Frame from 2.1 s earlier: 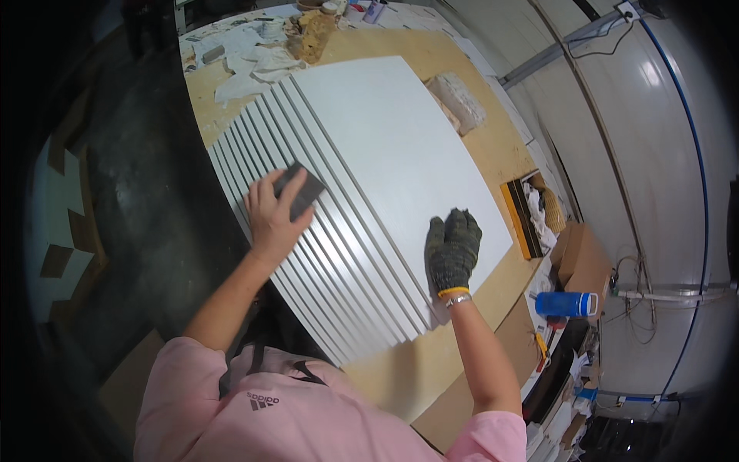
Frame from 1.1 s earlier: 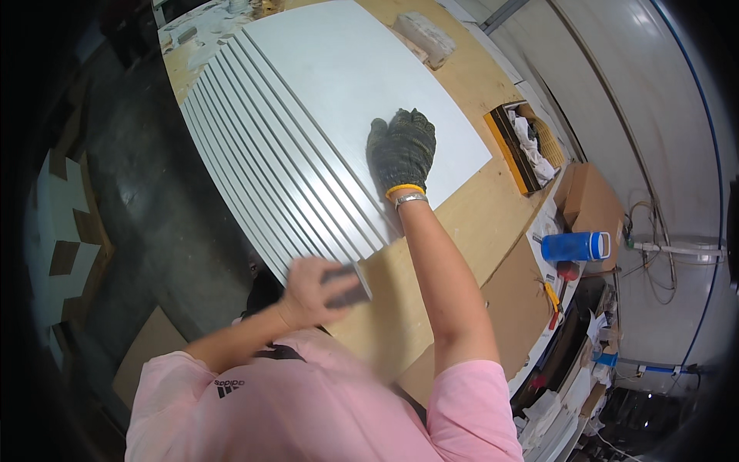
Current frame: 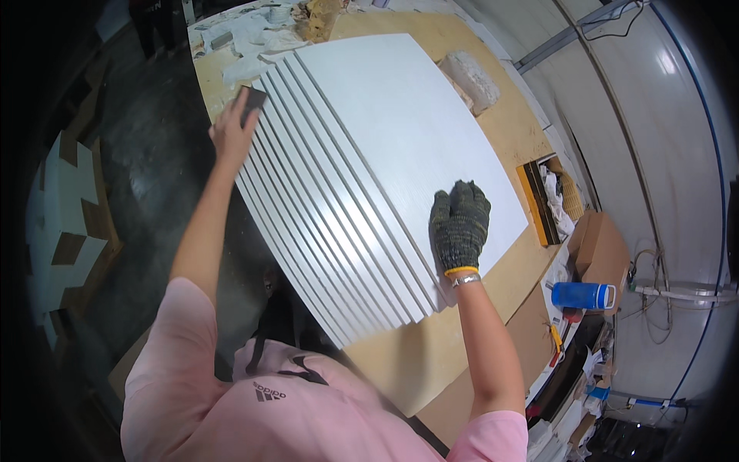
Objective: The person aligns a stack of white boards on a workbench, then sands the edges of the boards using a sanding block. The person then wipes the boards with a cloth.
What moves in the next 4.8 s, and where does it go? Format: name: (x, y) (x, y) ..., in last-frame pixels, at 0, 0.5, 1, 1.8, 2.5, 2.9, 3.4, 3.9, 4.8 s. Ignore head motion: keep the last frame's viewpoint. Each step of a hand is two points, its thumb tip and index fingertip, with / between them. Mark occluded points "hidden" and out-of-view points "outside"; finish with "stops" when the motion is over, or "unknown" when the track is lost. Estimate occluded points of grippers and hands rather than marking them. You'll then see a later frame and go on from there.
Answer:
dark sanding block: (251, 105) (238, 81) (261, 136) (352, 296) (353, 353) (316, 222) (249, 121) (253, 110) (258, 93)
left hand: (261, 118)/(253, 94) (247, 87)/(239, 71) (273, 162)/(264, 132) (349, 315)/(359, 295) (344, 355)/(360, 341) (314, 241)/(309, 209) (254, 131)/(247, 102) (265, 77)/(268, 78) (275, 76)/(273, 74)
right hand: (447, 197)/(463, 190) (453, 202)/(467, 194) (453, 202)/(468, 194) (451, 192)/(464, 190) (447, 192)/(460, 190) (446, 195)/(458, 194) (450, 195)/(462, 190) (428, 324)/(434, 316) (419, 328)/(443, 326)

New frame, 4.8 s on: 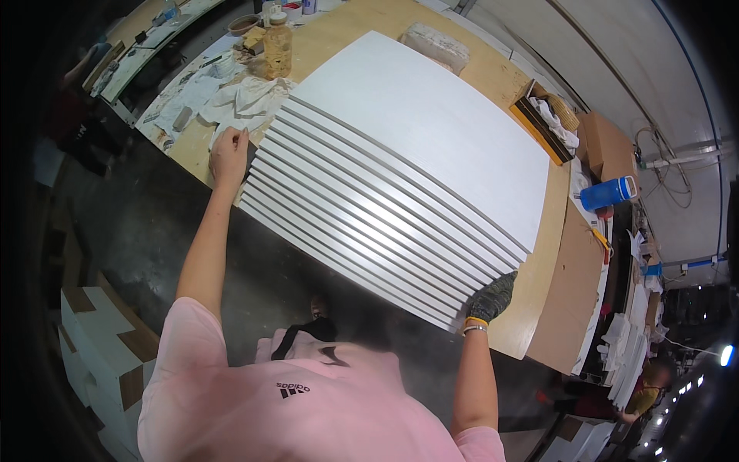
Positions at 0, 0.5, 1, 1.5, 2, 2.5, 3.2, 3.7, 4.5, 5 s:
dark sanding block: (245, 156) (241, 164) (243, 174) (253, 171) (238, 155) (238, 155) (244, 157) (320, 244) (396, 273) (483, 338)
left hand: (253, 132)/(248, 131) (249, 182)/(250, 152) (258, 196)/(258, 168) (246, 191)/(250, 160) (258, 156)/(266, 151) (257, 158)/(261, 155) (247, 172)/(248, 143) (320, 255)/(315, 224) (394, 289)/(398, 270) (460, 341)/(477, 329)
right hand: (498, 283)/(515, 272) (495, 288)/(512, 275) (497, 285)/(511, 274) (494, 284)/(509, 273) (490, 285)/(504, 273) (488, 284)/(502, 273) (488, 287)/(503, 277) (487, 291)/(500, 280) (478, 289)/(489, 272) (516, 178)/(522, 170)

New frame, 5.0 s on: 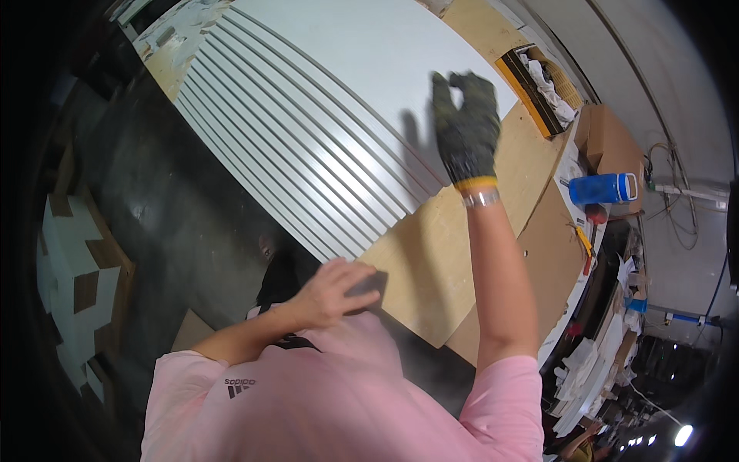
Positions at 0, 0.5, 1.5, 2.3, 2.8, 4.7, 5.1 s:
dark sanding block: (366, 291) (326, 231) (247, 146) (208, 87) (188, 123) (325, 264) (316, 249)
left hand: (345, 289)/(366, 279) (328, 265)/(340, 245) (254, 157)/(239, 131) (205, 99)/(195, 79) (201, 137)/(190, 113) (301, 265)/(317, 262) (305, 267)/(326, 271)
right hand: (435, 84)/(454, 83) (403, 77)/(421, 78) (414, 81)/(426, 90) (424, 88)/(433, 90) (424, 88)/(432, 89) (409, 74)/(426, 76) (408, 75)/(427, 79)

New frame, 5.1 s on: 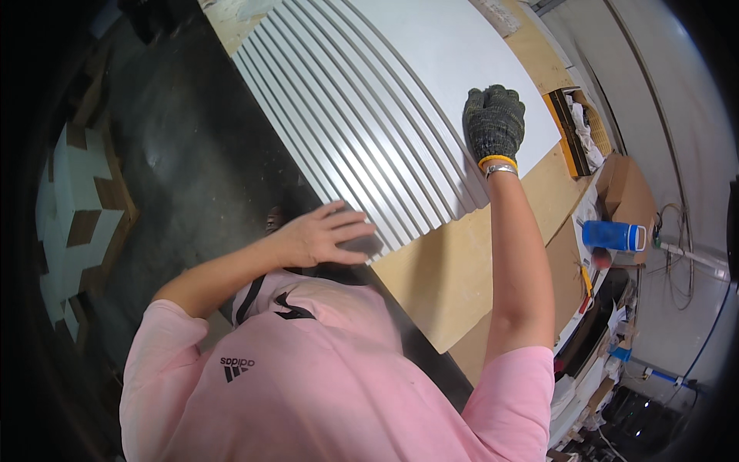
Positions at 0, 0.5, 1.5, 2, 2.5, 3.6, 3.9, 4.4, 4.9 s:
dark sanding block: (357, 234) (229, 43) (238, 60) (254, 17) (247, 20) stops
left hand: (337, 251)/(358, 259) (214, 54)/(233, 36) (222, 73)/(244, 57) (261, 43)/(269, 14) (259, 51)/(262, 43) (268, 87)/(280, 58) (268, 167)/(293, 146) (277, 12)/(286, 2) (311, 5)/(317, 0)
right hand: (474, 92)/(488, 99) (462, 98)/(477, 103) (477, 118)/(489, 124) (477, 120)/(489, 126) (476, 118)/(486, 126) (477, 119)/(485, 128) (480, 123)/(488, 132) (477, 124)/(485, 131) (435, 113)/(465, 111)

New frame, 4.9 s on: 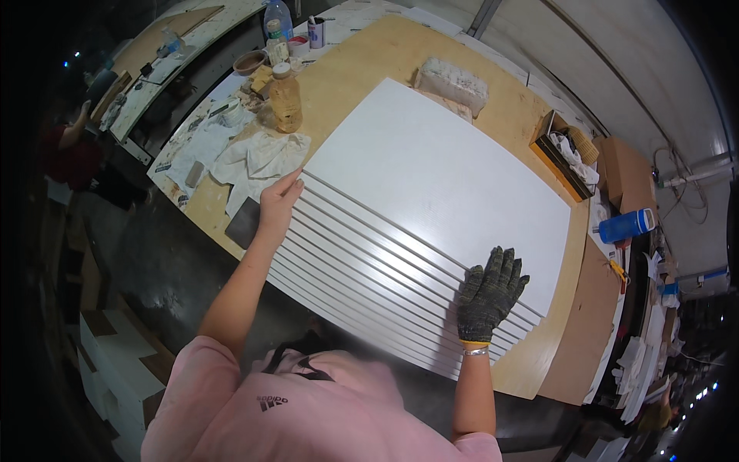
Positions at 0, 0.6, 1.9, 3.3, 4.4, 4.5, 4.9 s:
light grey sanding block: (194, 174) (194, 174) (239, 180) (258, 131) (251, 121) stops
left hand: (301, 183)/(301, 168) (275, 176)/(276, 167) (220, 179)/(233, 165) (225, 114)/(223, 117) (219, 130)/(217, 133) (222, 132)/(221, 135) (215, 128)/(214, 129)
right hand: (478, 268)/(499, 252) (492, 277)/(510, 262) (231, 167)/(221, 174) (258, 127)/(254, 130) (251, 114)/(247, 121) stops

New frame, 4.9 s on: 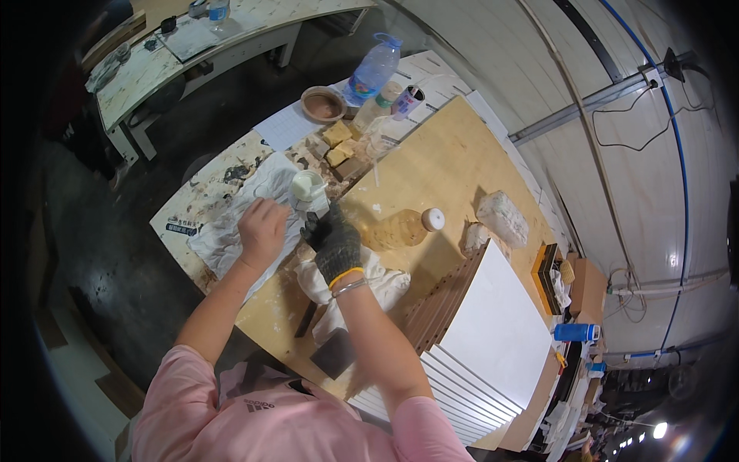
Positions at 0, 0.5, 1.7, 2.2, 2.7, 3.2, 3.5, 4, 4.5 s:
white cloth: (369, 284) (369, 284) (369, 284) (341, 283) (468, 265) (509, 346) (521, 344) stops
light grey sanding block: (319, 201) (321, 199) (322, 233) (269, 244) (313, 280) (346, 280) (417, 355) (458, 369) (421, 338)
thin metal scraper blade: (298, 208) (299, 210) (293, 188) (293, 188) (293, 188) hidden hidden hidden hidden
left hand: (283, 211)/(283, 213) (289, 219)/(287, 224) (310, 235)/(319, 227) (261, 251)/(270, 238) (301, 289)/(311, 272) (343, 290)/(346, 272) (419, 360)/(417, 343) (452, 372)/(461, 367) (423, 340)/(419, 336)
right hand: (334, 203)/(324, 206) (335, 198)/(327, 209) (339, 239)/(322, 234) (359, 287)/(357, 256) (493, 282)/(496, 272) (496, 358)/(515, 345) (517, 349)/(520, 339) (516, 351)/(519, 349) (514, 350)/(516, 348)

